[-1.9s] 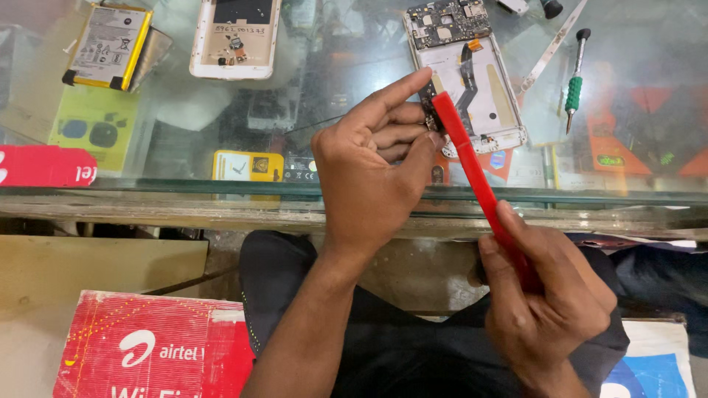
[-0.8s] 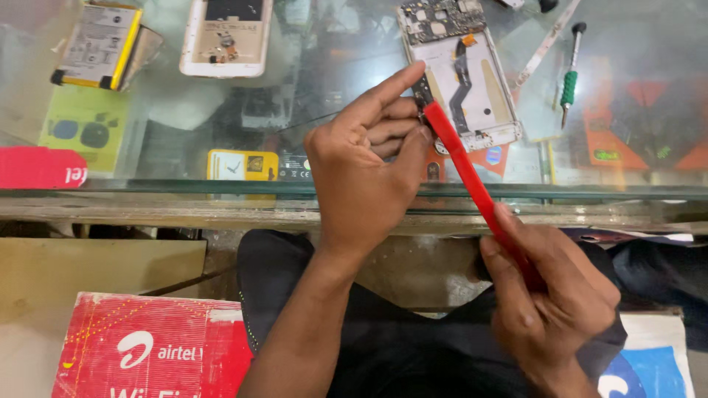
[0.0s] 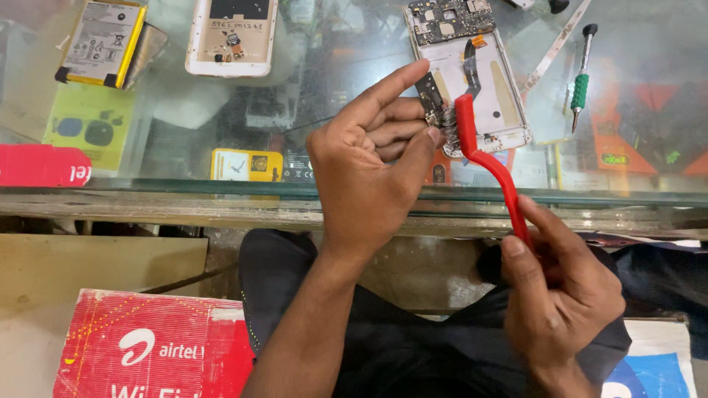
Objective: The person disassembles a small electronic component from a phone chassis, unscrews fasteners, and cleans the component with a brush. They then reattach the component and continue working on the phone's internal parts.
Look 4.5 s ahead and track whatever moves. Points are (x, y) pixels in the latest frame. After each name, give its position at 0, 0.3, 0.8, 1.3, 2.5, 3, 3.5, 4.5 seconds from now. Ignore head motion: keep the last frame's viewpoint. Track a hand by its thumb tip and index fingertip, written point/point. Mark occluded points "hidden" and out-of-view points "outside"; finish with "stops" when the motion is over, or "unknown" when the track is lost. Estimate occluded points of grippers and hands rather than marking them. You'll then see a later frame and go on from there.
small black circuit board: (431, 99) (432, 104) (430, 103) (426, 101) (429, 102) (431, 110) (437, 116) (436, 111)
red cleaning brush: (507, 185) (485, 172) (477, 158) (476, 170) (476, 176) (477, 166) (511, 142) (534, 156)
left hand: (434, 127)/(420, 62) (433, 132)/(425, 68) (432, 132)/(423, 66) (427, 132)/(416, 64) (429, 133)/(417, 68) (430, 137)/(423, 74) (428, 141)/(428, 75) (428, 139)/(430, 74)
right hand: (513, 231)/(534, 204) (488, 219)/(511, 189) (475, 212)/(499, 190) (470, 216)/(493, 191) (468, 218)/(492, 192) (466, 212)/(489, 187) (493, 199)/(526, 173) (500, 223)/(528, 207)

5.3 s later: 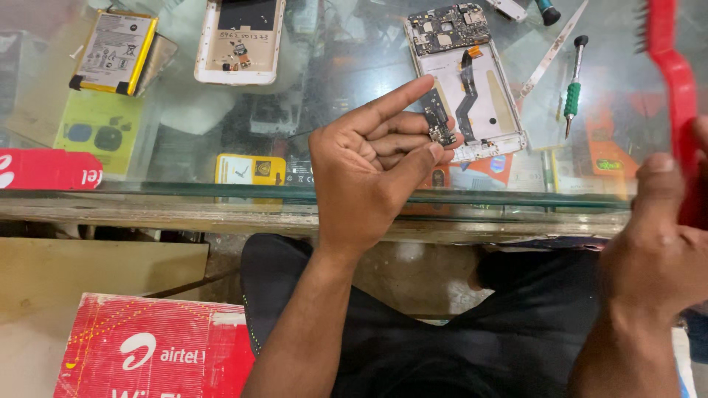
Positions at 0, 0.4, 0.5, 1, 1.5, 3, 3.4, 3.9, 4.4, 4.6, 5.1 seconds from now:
small black circuit board: (436, 117) (435, 116) (435, 117) (436, 116) (428, 108) (423, 100) stops
red cleaning brush: (681, 94) (622, 54) (595, 77) stops
green-grip precision screwdriver: (574, 86) (574, 86) (574, 86) (574, 86) (586, 166) (478, 186) (485, 191) (482, 189) (490, 191) (483, 193) (482, 190)
left hand: (430, 147)/(425, 83) (429, 147)/(423, 82) (429, 146)/(424, 83) (430, 143)/(426, 81) (427, 135)/(418, 71) (425, 125)/(413, 70) (424, 124)/(409, 62) (422, 128)/(412, 65) stops
right hand: (657, 162)/(671, 135) (628, 108)/(638, 88) (633, 108)/(637, 91) (566, 87)/(592, 81) (574, 147)/(577, 151) (461, 156)/(480, 153) (460, 161)/(480, 156) (454, 157)/(471, 153) (458, 155)/(476, 153) (453, 162)/(471, 158) (456, 158)/(471, 155)

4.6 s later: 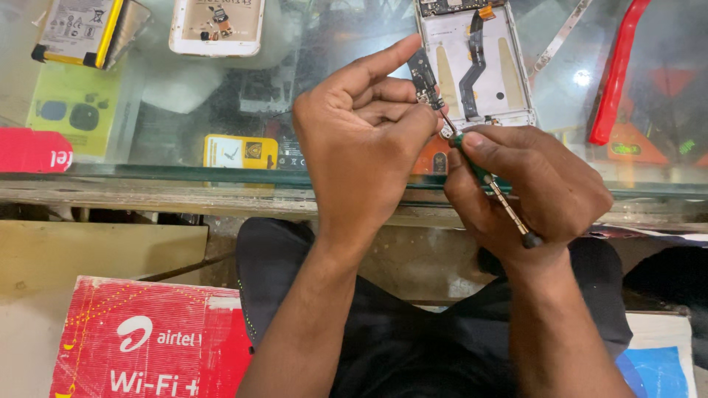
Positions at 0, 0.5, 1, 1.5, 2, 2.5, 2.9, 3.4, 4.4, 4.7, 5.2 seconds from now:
green-grip precision screwdriver: (488, 179) (487, 175) (495, 171) (485, 174) (469, 180) (484, 182) (482, 180) (473, 184) (508, 169) (515, 160) (543, 141)
left hand: (421, 106)/(416, 36) (421, 107)/(417, 37) (425, 106)/(418, 38) (423, 109)/(418, 39) (422, 107)/(420, 40) (424, 104)/(421, 36) (425, 107)/(421, 38) (423, 106)/(424, 39) (427, 104)/(419, 25) (432, 106)/(427, 35) (449, 103)/(444, 33)
right hand: (457, 145)/(476, 140) (460, 140)/(476, 137) (460, 135)/(478, 131) (458, 141)/(474, 134) (451, 143)/(460, 139) (455, 145)/(474, 144) (451, 144)/(470, 143) (453, 144)/(463, 144) (479, 141)/(503, 125) (483, 136)/(503, 121) (555, 115)/(507, 102)

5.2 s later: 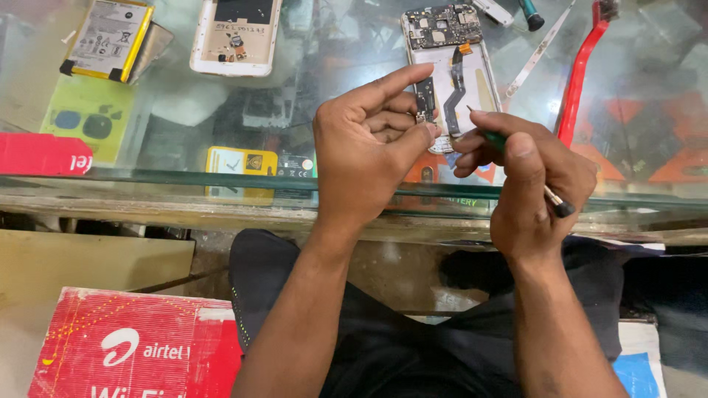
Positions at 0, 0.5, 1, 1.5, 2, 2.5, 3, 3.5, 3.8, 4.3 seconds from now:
small black circuit board: (425, 99) (441, 112) (456, 122) (450, 133) (446, 132) (438, 126) (430, 119) (436, 124) stops
green-grip precision screwdriver: (515, 158) (536, 115) (551, 113) (530, 127) (528, 142) (540, 115) (521, 106) (486, 144) (494, 150) (493, 150)
left hand: (434, 124)/(430, 64) (423, 138)/(445, 84) (423, 138)/(445, 108) (439, 127)/(445, 122) (436, 132)/(443, 120) (428, 126)/(432, 111) (429, 120)/(428, 86) (433, 126)/(431, 100) (432, 133)/(431, 105) (433, 132)/(435, 107)
right hand: (524, 135)/(484, 124) (472, 110)/(507, 94) (484, 111)/(518, 84) (468, 122)/(498, 101) (463, 134)/(494, 119) (477, 136)/(503, 92) (512, 112)/(506, 84) (453, 119)/(460, 105) (446, 121)/(448, 113) (449, 121)/(444, 120)

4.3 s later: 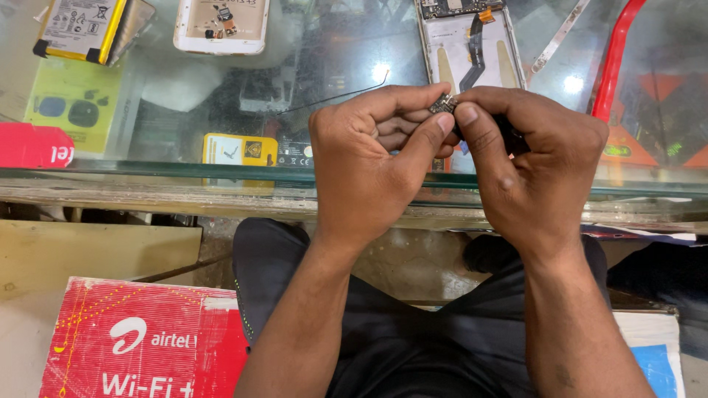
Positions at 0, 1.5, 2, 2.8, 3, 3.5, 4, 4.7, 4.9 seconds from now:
small black circuit board: (448, 109) (448, 108) (449, 109) (438, 98) (438, 99) (440, 103) (445, 106) stops
green-grip precision screwdriver: (512, 133) (515, 135) (514, 138) (615, 45) (589, 4) (537, 40) stops
metal tweezers: (561, 32) (561, 32) (561, 32) (561, 32) (561, 32) (574, 12) (580, 88) (621, 187) (597, 211)
left hand: (445, 114)/(448, 86) (448, 112)/(448, 90) (448, 113)/(447, 88) (428, 97)/(429, 69) (429, 98)/(427, 73) (433, 101)/(431, 76) (438, 104)/(435, 77) stops
right hand: (464, 101)/(458, 100) (468, 101)/(463, 97) (469, 106)/(466, 100) (593, 57)/(620, 20) (582, 33)/(588, 17) (596, 78)/(563, 45) (566, 180)/(561, 158) (608, 235)/(640, 214) (605, 239)/(621, 199)

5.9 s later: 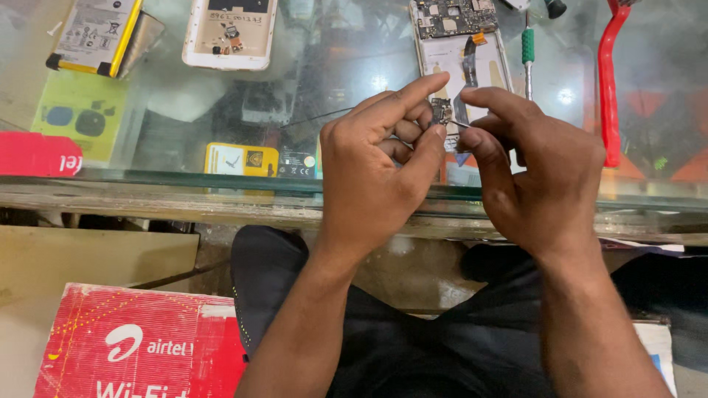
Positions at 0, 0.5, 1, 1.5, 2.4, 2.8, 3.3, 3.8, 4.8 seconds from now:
small black circuit board: (441, 114) (448, 122) (452, 124) (452, 126) (446, 133) stops
metal tweezers: (462, 126) (463, 132) (466, 135) (465, 133) (455, 138) (453, 138) (454, 137) (460, 137) hidden
left hand: (437, 129)/(446, 76) (441, 133)/(446, 96) (442, 136)/(450, 91) (442, 137)/(453, 100) (437, 138)/(452, 109) stops
right hand: (465, 127)/(466, 92) (475, 125)/(472, 113) (470, 133)/(481, 128) (467, 130)/(476, 125) (470, 134)/(471, 133) (463, 136)/(470, 137) (465, 135)/(472, 135) (473, 140)/(478, 140) (453, 138)/(466, 142)

